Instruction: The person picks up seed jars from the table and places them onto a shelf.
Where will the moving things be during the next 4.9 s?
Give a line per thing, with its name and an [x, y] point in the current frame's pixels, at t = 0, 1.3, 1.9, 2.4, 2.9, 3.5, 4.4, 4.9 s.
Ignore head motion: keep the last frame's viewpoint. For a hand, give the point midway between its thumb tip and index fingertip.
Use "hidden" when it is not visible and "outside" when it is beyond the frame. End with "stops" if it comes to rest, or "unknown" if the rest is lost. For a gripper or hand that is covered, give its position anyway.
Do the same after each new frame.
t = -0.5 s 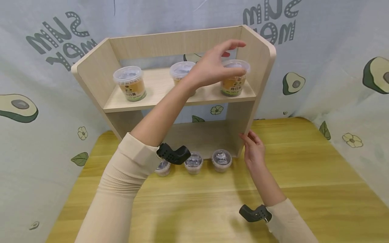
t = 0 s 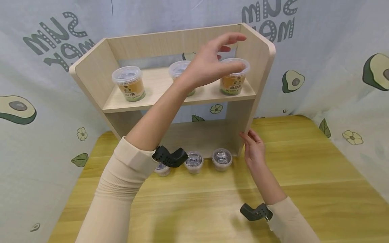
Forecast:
left hand: [253, 50] [252, 95] [244, 112] [234, 122] [229, 128] [230, 136] [237, 155] [237, 159]

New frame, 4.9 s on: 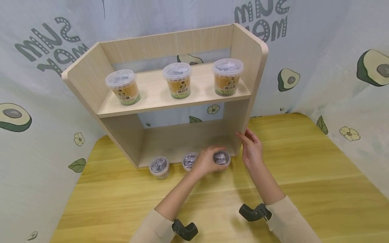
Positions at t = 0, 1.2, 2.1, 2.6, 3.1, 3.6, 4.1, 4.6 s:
pink-label seed jar with clear lid: [221, 160] [221, 160] [222, 160] [222, 153] [222, 145] stops
left hand: [234, 159] [234, 160] [235, 158] [235, 151] [235, 144] stops

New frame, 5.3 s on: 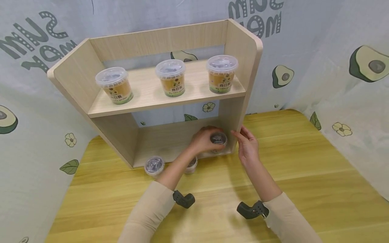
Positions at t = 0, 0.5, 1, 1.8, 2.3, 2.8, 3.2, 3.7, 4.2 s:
left hand: [231, 140] [229, 133] [229, 135] [232, 150] [228, 149] [221, 144] [212, 141] [208, 143] [206, 152]

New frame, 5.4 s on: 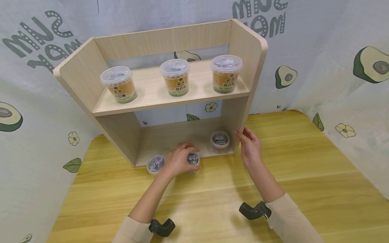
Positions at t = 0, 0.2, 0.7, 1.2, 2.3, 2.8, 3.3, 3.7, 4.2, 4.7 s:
pink-label seed jar with clear lid: [192, 161] [192, 161] [192, 162] [192, 161] [191, 157] [191, 155] [189, 152] [187, 148] [185, 144] [185, 143]
left hand: [207, 160] [206, 161] [206, 161] [206, 161] [206, 155] [205, 153] [202, 150] [200, 147] [198, 143] [198, 141]

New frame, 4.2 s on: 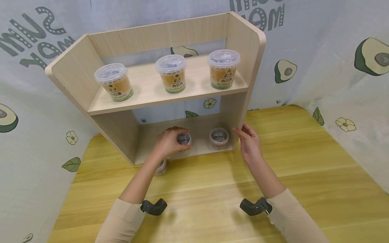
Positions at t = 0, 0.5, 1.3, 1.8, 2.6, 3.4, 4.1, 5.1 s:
left hand: [197, 141] [197, 139] [197, 138] [198, 138] [197, 135] [197, 133] [198, 145] [197, 154]

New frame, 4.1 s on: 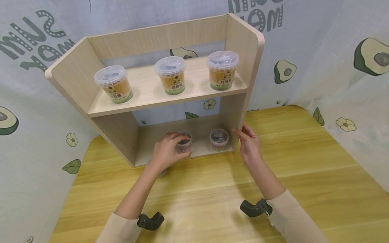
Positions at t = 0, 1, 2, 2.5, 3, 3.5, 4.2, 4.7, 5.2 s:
left hand: [197, 146] [197, 155] [178, 155] [168, 157] [164, 158] [167, 161] [169, 164] stops

